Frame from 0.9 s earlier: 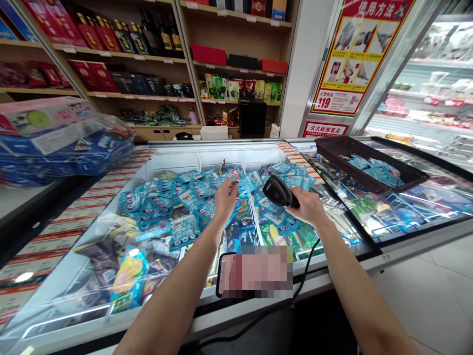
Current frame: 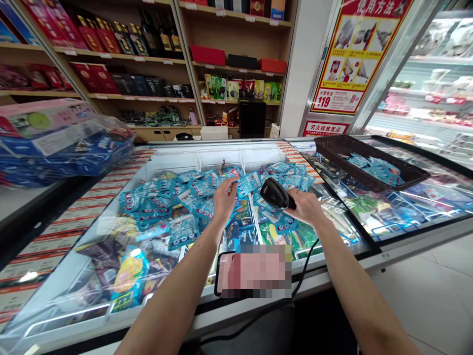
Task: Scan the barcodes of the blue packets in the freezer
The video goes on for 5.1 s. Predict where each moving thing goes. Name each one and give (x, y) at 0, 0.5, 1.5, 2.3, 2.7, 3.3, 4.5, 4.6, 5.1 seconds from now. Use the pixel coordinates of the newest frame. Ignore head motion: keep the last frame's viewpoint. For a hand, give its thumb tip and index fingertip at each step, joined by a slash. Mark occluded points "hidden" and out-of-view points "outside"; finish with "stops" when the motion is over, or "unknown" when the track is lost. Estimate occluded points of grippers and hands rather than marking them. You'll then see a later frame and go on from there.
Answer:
small blue packet: hidden hidden (265, 204) (264, 203) (258, 199) (244, 188) (248, 190) stops
left hand: (238, 185)/(240, 178) (238, 185)/(241, 178) (244, 199)/(248, 194) (268, 206)/(255, 199) (263, 208)/(251, 195) (241, 188)/(237, 179) (243, 190)/(246, 181) stops

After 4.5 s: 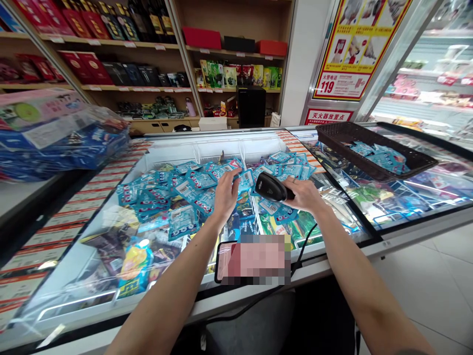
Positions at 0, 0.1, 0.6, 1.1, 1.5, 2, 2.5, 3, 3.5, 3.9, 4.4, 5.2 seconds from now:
black barcode scanner: (273, 187) (273, 187) (272, 188) (273, 186) (278, 180) (279, 180) (280, 179) (280, 179) (279, 180) (279, 180) (278, 183) (276, 185)
small blue packet: hidden hidden hidden hidden hidden hidden (258, 176) (254, 178) (247, 179) (244, 178) stops
left hand: (240, 181)/(243, 171) (239, 181)/(243, 171) (239, 181)/(242, 171) (234, 179)/(237, 171) (249, 192)/(251, 190) (230, 186)/(235, 186) (247, 190)/(256, 180) (249, 188)/(248, 179) (245, 187)/(239, 173) (243, 187)/(238, 171) stops

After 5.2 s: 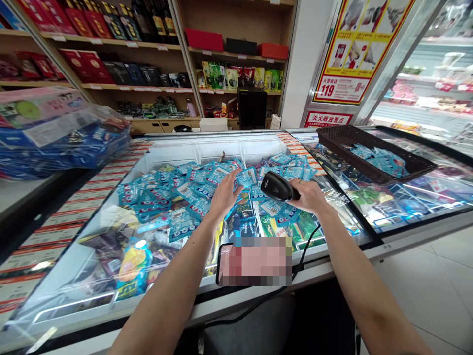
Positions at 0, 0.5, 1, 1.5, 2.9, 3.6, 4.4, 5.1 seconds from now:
small blue packet: (246, 177) (247, 177) (234, 174) hidden hidden hidden hidden hidden
small blue packet: hidden hidden hidden hidden (254, 185) (244, 176) (246, 176) (230, 173)
left hand: (244, 187)/(241, 170) (244, 187)/(242, 170) (232, 183)/(228, 167) (244, 187)/(244, 187) (250, 190)/(248, 188) (239, 184)/(237, 171) (238, 184)/(239, 171) (227, 182)/(223, 166)

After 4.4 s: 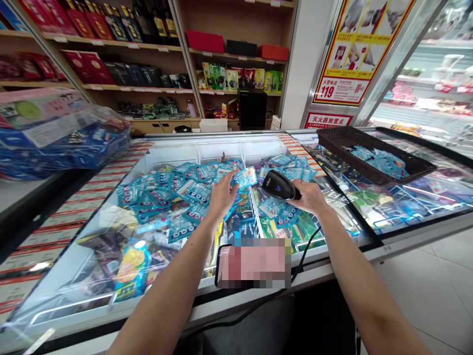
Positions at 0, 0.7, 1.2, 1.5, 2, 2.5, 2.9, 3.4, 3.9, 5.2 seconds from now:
small blue packet: (245, 177) (230, 174) hidden hidden hidden hidden hidden hidden hidden hidden
small blue packet: hidden hidden hidden (271, 207) (271, 207) (269, 205) (258, 198) (248, 194) (248, 183) (249, 182)
left hand: (238, 185)/(239, 172) (227, 183)/(223, 167) (238, 193)/(245, 188) (224, 189)/(230, 186) (253, 199)/(262, 194) (256, 207)/(271, 203) (255, 199)/(255, 190) (249, 194)/(242, 177) (242, 187)/(238, 176) (241, 186)/(241, 180)

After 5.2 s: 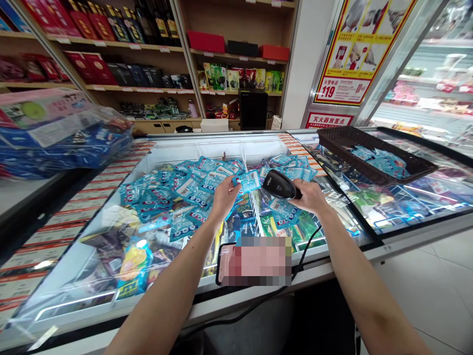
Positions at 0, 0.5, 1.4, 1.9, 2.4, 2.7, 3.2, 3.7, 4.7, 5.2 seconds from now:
black barcode scanner: (280, 184) (283, 182) (290, 176) (291, 174) (291, 174) (291, 174) (290, 175) (284, 181) (279, 187) (278, 187)
small blue packet: (250, 181) (214, 177) hidden hidden hidden hidden hidden hidden hidden hidden
small blue packet: hidden hidden hidden hidden (266, 193) (254, 193) (248, 190) (246, 182) stops
left hand: (242, 186)/(242, 180) (206, 175)/(205, 166) (222, 185)/(232, 180) (271, 215)/(283, 205) (259, 199)/(260, 194) (255, 196)/(250, 198) (252, 195)/(246, 180) (238, 180)/(231, 178) (242, 181)/(239, 184) (241, 182)/(238, 184)
right hand: (289, 197)/(289, 188) (291, 195)/(291, 185) (296, 188)/(299, 179) (295, 187)/(300, 178) (296, 187)/(300, 179) (296, 188)/(300, 178) (295, 188)/(299, 179) (292, 193)/(292, 184) (287, 198)/(286, 187) (286, 198)/(286, 188)

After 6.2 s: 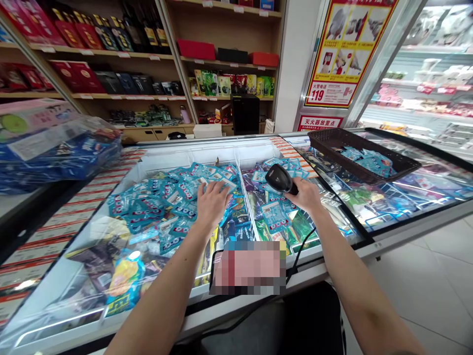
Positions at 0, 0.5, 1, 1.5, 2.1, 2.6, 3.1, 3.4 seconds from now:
small blue packet: hidden hidden hidden (261, 176) (238, 179) (237, 186) (237, 183) (238, 178)
left hand: (230, 195)/(233, 188) (216, 190)/(221, 181) (234, 196)/(241, 190) (254, 191)/(258, 179) (242, 185)/(241, 175) (239, 184)/(231, 173) (227, 178)/(224, 171) (230, 178)/(224, 174)

